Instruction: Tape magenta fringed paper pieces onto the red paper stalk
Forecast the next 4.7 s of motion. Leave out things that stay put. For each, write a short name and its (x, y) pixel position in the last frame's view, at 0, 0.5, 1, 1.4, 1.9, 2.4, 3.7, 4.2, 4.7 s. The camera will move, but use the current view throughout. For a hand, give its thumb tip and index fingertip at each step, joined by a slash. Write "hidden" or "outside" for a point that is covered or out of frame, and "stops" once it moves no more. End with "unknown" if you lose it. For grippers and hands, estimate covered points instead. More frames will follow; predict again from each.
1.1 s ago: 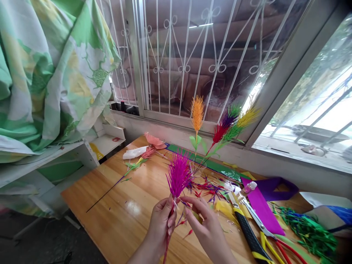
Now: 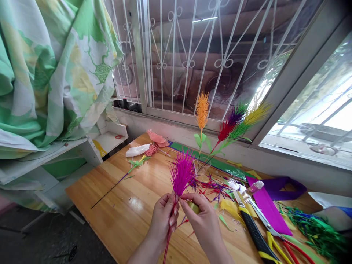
magenta paper wheat ear on red stalk: (178, 191) (178, 195) (179, 196) (180, 196) (181, 194) (184, 194) (167, 202) (161, 203) (164, 203)
yellowish clear tape roll: (193, 208) (193, 213) (194, 213) (197, 218) (196, 214) (191, 211) (158, 209) (152, 209) (155, 208)
left hand: (175, 194)/(175, 206) (175, 195)/(175, 214) (176, 197)/(178, 210) (179, 200)/(179, 210) (180, 197)/(180, 203) (182, 198)/(182, 204) (165, 213)/(163, 209) (161, 215)/(159, 207) (163, 216)/(163, 208)
right hand: (182, 200)/(180, 200) (182, 204)/(180, 203) (184, 204)/(182, 206) (189, 212)/(190, 206) (190, 210)/(191, 208) (191, 213)/(191, 211) (172, 211)/(172, 202) (217, 213)/(217, 214) (214, 210)/(214, 209)

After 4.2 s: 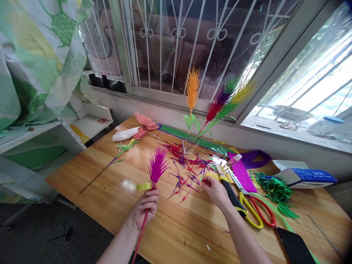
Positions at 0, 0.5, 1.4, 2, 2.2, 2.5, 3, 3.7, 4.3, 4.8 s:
magenta paper wheat ear on red stalk: (153, 180) (156, 180) (166, 185) (164, 185) (164, 185) (165, 185) (165, 186) (164, 183) (163, 186) (163, 188)
yellowish clear tape roll: (145, 187) (147, 186) (158, 188) (155, 187) (154, 187) (156, 189) (155, 188) (153, 188) (157, 202) (183, 205)
small magenta paper piece: hidden (199, 181) (179, 190) (172, 184) (174, 183) (172, 182) (171, 182) (167, 183) hidden hidden
left hand: (153, 191)/(151, 184) (155, 191)/(155, 184) (162, 193)/(165, 190) (161, 194)/(162, 192) (161, 194)/(160, 194) (162, 195)/(165, 193) stops
right hand: (203, 183)/(202, 184) (201, 181)/(200, 181) (180, 193)/(181, 191) (173, 186)/(173, 189) (173, 189)/(174, 189) (170, 188)/(170, 190) (171, 183)/(170, 186) (169, 187)/(169, 187) (156, 215)/(154, 198) (176, 201)/(172, 194)

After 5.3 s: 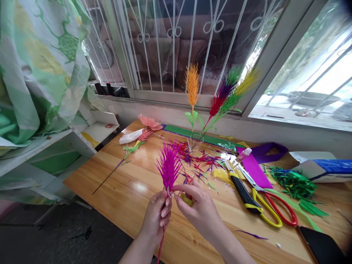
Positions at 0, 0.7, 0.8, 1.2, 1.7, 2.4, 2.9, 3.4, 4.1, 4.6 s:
magenta paper wheat ear on red stalk: (168, 188) (170, 188) (169, 187) (169, 185) (167, 185) (169, 184) (168, 175) (163, 180) (168, 185) (176, 189)
yellowish clear tape roll: (187, 199) (183, 197) (183, 198) (181, 202) (182, 199) (178, 200) (162, 191) (151, 186) (156, 187) (163, 188)
small magenta paper piece: hidden hidden hidden hidden hidden hidden hidden hidden (198, 178) (178, 185)
left hand: (167, 191)/(169, 203) (166, 190)/(167, 197) (167, 190)/(166, 196) (167, 187)/(169, 194) (167, 188)/(167, 196) (167, 186)/(167, 196) (162, 179)/(163, 174) (159, 188)/(160, 186) (167, 192)/(167, 191) (173, 194)/(177, 196)
right hand: (179, 196)/(172, 192) (175, 194)/(174, 193) (175, 194)/(174, 193) (174, 198)/(174, 195) (175, 195)/(174, 195) (172, 202)/(173, 199) (148, 191)/(151, 192) (160, 183)/(160, 179) (201, 181)/(200, 182) (181, 187)/(180, 190)

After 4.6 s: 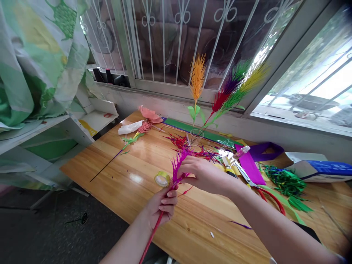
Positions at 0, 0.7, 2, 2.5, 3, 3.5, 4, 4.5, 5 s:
magenta paper wheat ear on red stalk: (175, 180) (174, 181) (172, 179) (174, 178) (178, 162) (168, 176) stops
yellowish clear tape roll: (162, 179) (162, 178) (163, 182) (163, 181) (165, 184) (173, 190) (180, 194) (188, 199) (188, 195)
left hand: (171, 184)/(176, 186) (171, 185)/(175, 186) (173, 189)/(175, 186) (173, 188)/(174, 186) (172, 189)/(169, 190) (169, 180)/(167, 187) (168, 181)/(167, 194) (171, 182)/(172, 186) (171, 181)/(172, 183)
right hand: (181, 178)/(180, 181) (178, 180)/(180, 181) (175, 177)/(174, 182) (175, 179)/(170, 179) (166, 190)/(158, 179) (176, 198)/(174, 188) (182, 203)/(178, 187) (188, 206)/(186, 194) (189, 199)/(188, 191)

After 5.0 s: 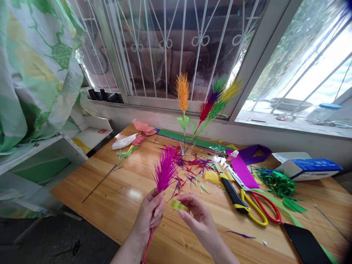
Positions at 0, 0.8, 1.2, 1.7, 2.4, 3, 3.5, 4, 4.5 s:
magenta paper wheat ear on red stalk: (161, 188) (172, 189) (172, 196) (179, 190) (167, 181) (159, 176) (166, 180) (166, 178) (170, 184)
yellowish clear tape roll: (179, 207) (187, 205) (192, 212) (195, 209) (167, 203) (146, 183) (154, 185) (155, 182) (158, 186)
small magenta paper piece: hidden hidden hidden hidden hidden hidden hidden (201, 161) (195, 182)
left hand: (161, 193)/(164, 195) (167, 191)/(172, 205) (170, 198)/(173, 210) (178, 194)/(181, 203) unknown
right hand: (180, 211)/(179, 202) (188, 212)/(186, 203) (198, 217)/(193, 204) (199, 218)/(196, 209) (162, 204)/(160, 203) (166, 181)/(162, 175) unknown

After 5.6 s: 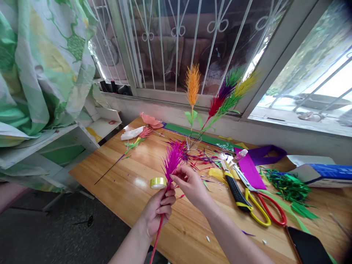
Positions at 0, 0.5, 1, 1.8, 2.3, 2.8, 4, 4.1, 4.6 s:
yellowish clear tape roll: (158, 183) (161, 182) (161, 183) (172, 193) (191, 196) (189, 195) (179, 195) (177, 195) (174, 190)
left hand: (166, 188)/(168, 186) (168, 187)/(168, 187) (168, 187)/(167, 187) (170, 187)/(171, 191) (169, 184)/(170, 193) (168, 183)/(169, 198) (167, 183)/(167, 190) (167, 182)/(167, 189) (164, 179)/(165, 191)
right hand: (172, 176)/(173, 178) (172, 176)/(171, 177) (174, 177)/(176, 167) (166, 201)/(164, 188) (181, 191)/(175, 185) (180, 191)/(173, 187) (176, 195)/(178, 190) (175, 196)/(177, 190) (171, 193)/(173, 190)

